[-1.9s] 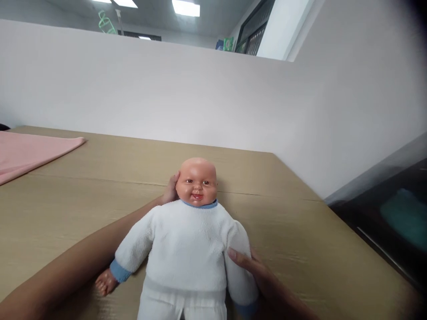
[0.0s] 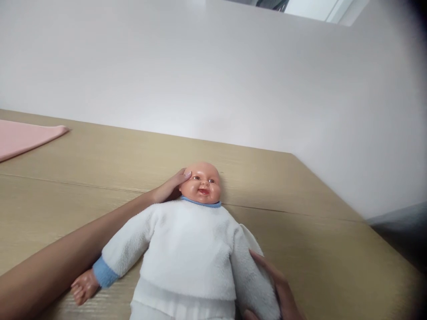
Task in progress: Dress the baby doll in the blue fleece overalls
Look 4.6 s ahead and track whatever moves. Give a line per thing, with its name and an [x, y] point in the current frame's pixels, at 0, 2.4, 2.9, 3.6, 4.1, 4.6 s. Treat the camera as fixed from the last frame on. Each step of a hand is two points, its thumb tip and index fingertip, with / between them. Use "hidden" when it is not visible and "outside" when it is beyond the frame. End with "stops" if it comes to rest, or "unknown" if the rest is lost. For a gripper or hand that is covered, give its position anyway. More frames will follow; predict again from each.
left hand: [193, 170]/[203, 174] outside outside unknown

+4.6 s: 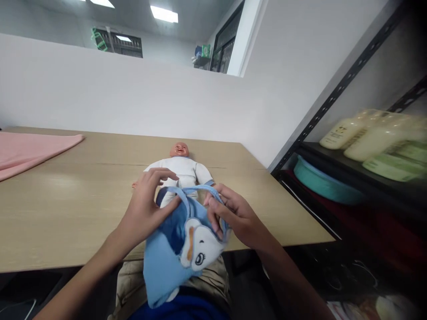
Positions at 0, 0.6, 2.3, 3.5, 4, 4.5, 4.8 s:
blue fleece overalls: [180, 244] [164, 233] [183, 235] [178, 229] [178, 230] [180, 230] [182, 230]
left hand: [178, 192]/[178, 183] [169, 167]/[166, 191] [154, 205]/[164, 215] [169, 216]/[165, 209] unknown
right hand: [207, 198]/[207, 207] [183, 211]/[189, 184] [186, 219]/[170, 212] unknown

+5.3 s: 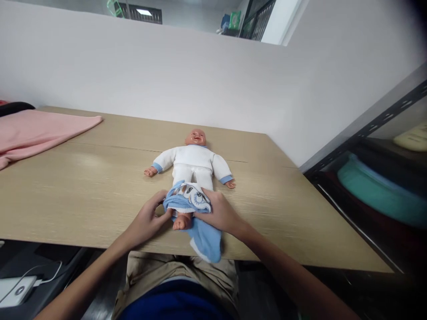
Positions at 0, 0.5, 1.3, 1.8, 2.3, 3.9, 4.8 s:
blue fleece overalls: [194, 215] [193, 209] [204, 211] [210, 207] [211, 208] [207, 197] [216, 224]
left hand: [174, 205]/[177, 202] [172, 199]/[176, 188] [201, 191]/[205, 179] [205, 186]/[208, 190] [204, 204]/[205, 205] [215, 199]/[216, 198] [197, 219]/[209, 202]
right hand: [191, 212]/[191, 200] [197, 208]/[196, 191] [211, 209]/[208, 206] [215, 197]/[205, 194] [219, 191]/[205, 194] [217, 193]/[215, 186] [226, 228]/[226, 218]

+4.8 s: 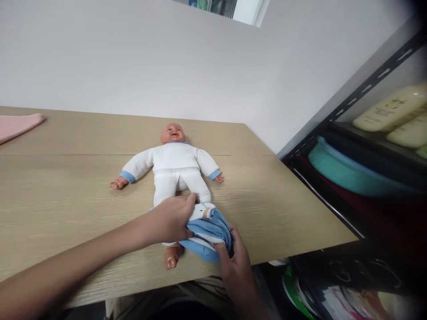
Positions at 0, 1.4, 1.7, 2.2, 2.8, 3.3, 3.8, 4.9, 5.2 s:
blue fleece overalls: [206, 233] [189, 211] [179, 202] [174, 192] [176, 192] [172, 189] stops
right hand: [217, 236]/[216, 222] [206, 190]/[207, 189] [198, 178]/[199, 177] [192, 165]/[195, 167] [196, 168]/[198, 170] [194, 166]/[195, 166] [189, 156]/[191, 160] [157, 232]/[160, 213] [161, 250]/[158, 214]

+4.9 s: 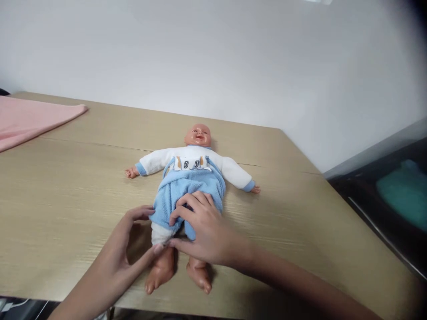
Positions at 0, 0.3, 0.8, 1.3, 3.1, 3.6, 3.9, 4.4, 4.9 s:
blue fleece overalls: [187, 196] [190, 195] [185, 200] [189, 207] [191, 194] [191, 192] [192, 192] [190, 193] [188, 195]
left hand: [156, 238]/[152, 209] [155, 260]/[151, 218] [149, 239]/[146, 221] [172, 185]/[170, 175] [170, 168]/[171, 168] [170, 163]/[174, 164] [167, 159]/[168, 159] [165, 159]/[164, 165] [164, 152]/[164, 159]
right hand: [165, 246]/[171, 224] [167, 268]/[169, 224] [173, 248]/[176, 221] [205, 182]/[210, 176] [218, 175]/[212, 183] [222, 168]/[207, 172] [223, 168]/[209, 175] [219, 175]/[221, 176] [217, 157]/[219, 153]

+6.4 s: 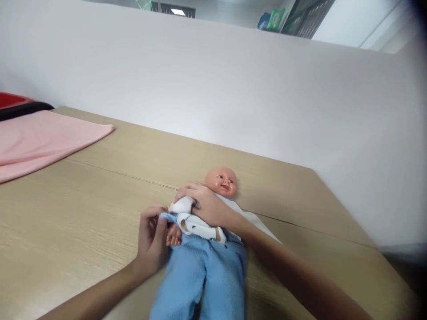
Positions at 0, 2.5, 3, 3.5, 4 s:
baby doll: [208, 242] [211, 236] [208, 232] [209, 241] [210, 241]
blue fleece overalls: [202, 271] [206, 263] [209, 269] [206, 276] [207, 275]
left hand: [163, 216]/[165, 215] [185, 213]/[183, 199] [219, 217]/[215, 202] [259, 223]/[254, 221] [258, 219]/[250, 214]
right hand: [190, 206]/[174, 205] [234, 220]/[237, 222] [281, 260]/[283, 247] [257, 225]/[265, 209] [248, 241]/[244, 230]

